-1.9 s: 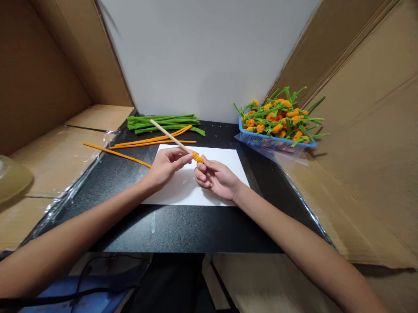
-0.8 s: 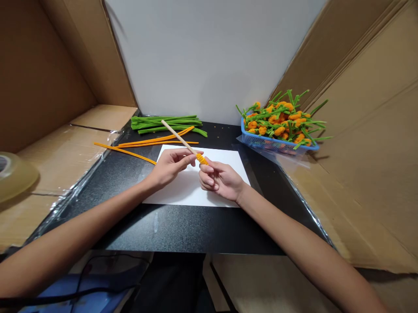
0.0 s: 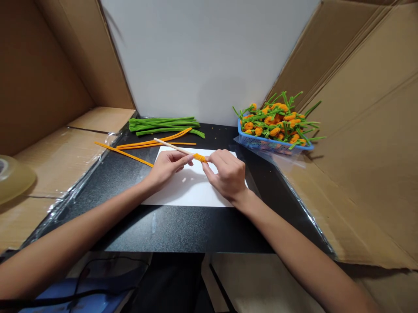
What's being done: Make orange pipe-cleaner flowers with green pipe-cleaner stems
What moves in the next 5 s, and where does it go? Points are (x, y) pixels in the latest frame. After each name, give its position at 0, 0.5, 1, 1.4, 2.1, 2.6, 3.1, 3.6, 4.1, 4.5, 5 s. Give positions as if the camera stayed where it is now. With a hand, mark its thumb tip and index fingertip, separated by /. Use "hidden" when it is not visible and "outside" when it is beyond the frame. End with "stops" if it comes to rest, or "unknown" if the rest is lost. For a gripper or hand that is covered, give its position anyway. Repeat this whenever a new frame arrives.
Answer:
wooden stick: (180, 150) (183, 146) (187, 144) (184, 146) (176, 150) (174, 155) (175, 154) (178, 151) (176, 146) (181, 145) (175, 147)
left hand: (195, 156)/(193, 165) (195, 156)/(191, 161) (196, 156)/(194, 161) (196, 155)/(192, 160) (194, 161)/(196, 155) (196, 166)/(197, 159) (197, 163)/(195, 163) (198, 163)/(199, 158) (194, 157)/(194, 156) (195, 159)/(196, 159) (193, 157)/(192, 157)
right hand: (206, 160)/(206, 166) (202, 164)/(201, 171) (202, 165)/(204, 171) (197, 160)/(200, 169) (201, 156)/(201, 168) (200, 155)/(205, 169) (201, 154)/(199, 173) (200, 157)/(215, 175) (192, 166)/(199, 166) (194, 163)/(196, 173) (200, 154)/(198, 167)

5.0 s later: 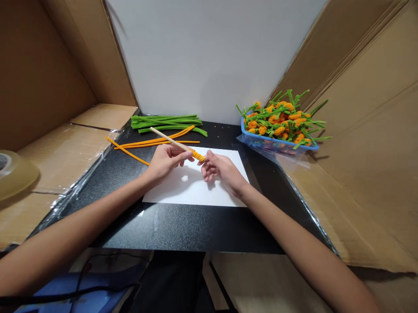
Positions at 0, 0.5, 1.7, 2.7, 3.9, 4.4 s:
wooden stick: (178, 144) (182, 147) (177, 147) (186, 143) (187, 142) (184, 146)
right hand: (203, 152)/(201, 165) (203, 160)/(202, 163) (202, 157)/(206, 153) (204, 158)/(214, 168) (203, 158)/(203, 167) (199, 159)/(200, 161)

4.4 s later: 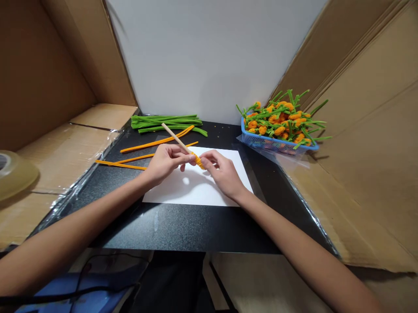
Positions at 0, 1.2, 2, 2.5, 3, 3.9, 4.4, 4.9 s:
left hand: (198, 159)/(195, 159) (197, 161)/(199, 156) (196, 160)/(201, 152) (196, 160)/(194, 154) (197, 164)/(193, 157) (193, 157)/(193, 152) stops

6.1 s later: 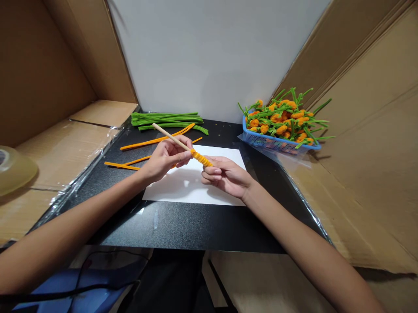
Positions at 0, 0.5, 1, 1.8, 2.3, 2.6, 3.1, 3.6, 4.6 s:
right hand: (204, 162)/(201, 161) (205, 159)/(205, 159) (204, 157)/(203, 159) (204, 157)/(201, 157) (206, 156)/(201, 156) (205, 157)/(200, 156) (206, 156)/(204, 157) (205, 156)/(203, 157) (206, 153)/(202, 155)

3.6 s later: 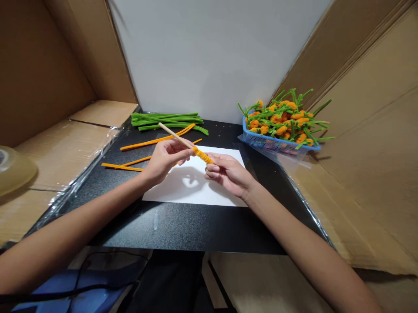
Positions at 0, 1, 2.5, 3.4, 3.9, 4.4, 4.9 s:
left hand: (196, 153)/(195, 148) (196, 152)/(193, 147) (198, 147)/(196, 165) (197, 150)/(192, 166) (197, 153)/(193, 164) (197, 153)/(189, 167) (196, 147)/(188, 164)
right hand: (205, 156)/(203, 158) (206, 153)/(202, 155) (208, 152)/(203, 154) (205, 158)/(205, 153) (203, 162)/(203, 155) (205, 154)/(204, 156) (200, 166)/(196, 160)

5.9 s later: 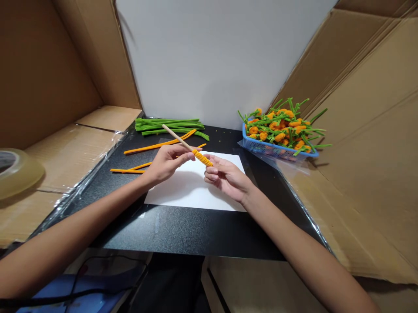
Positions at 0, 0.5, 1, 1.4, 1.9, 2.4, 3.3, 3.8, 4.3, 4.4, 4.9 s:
left hand: (196, 155)/(198, 157) (199, 156)/(193, 167) (196, 154)/(197, 157) (200, 157)/(196, 161) (198, 156)/(197, 162) (200, 156)/(193, 166) (198, 153)/(192, 165) (194, 152)/(191, 161) (197, 152)/(191, 165) (197, 153)/(191, 164) (193, 157)/(196, 156)
right hand: (207, 165)/(204, 156) (200, 169)/(202, 165) (205, 161)/(202, 167) (202, 162)/(198, 165) (203, 162)/(197, 171) (201, 170)/(199, 165) (200, 172)/(198, 164) (205, 164)/(197, 169) (204, 167)/(201, 164) (205, 163)/(201, 167) (205, 165)/(201, 175)

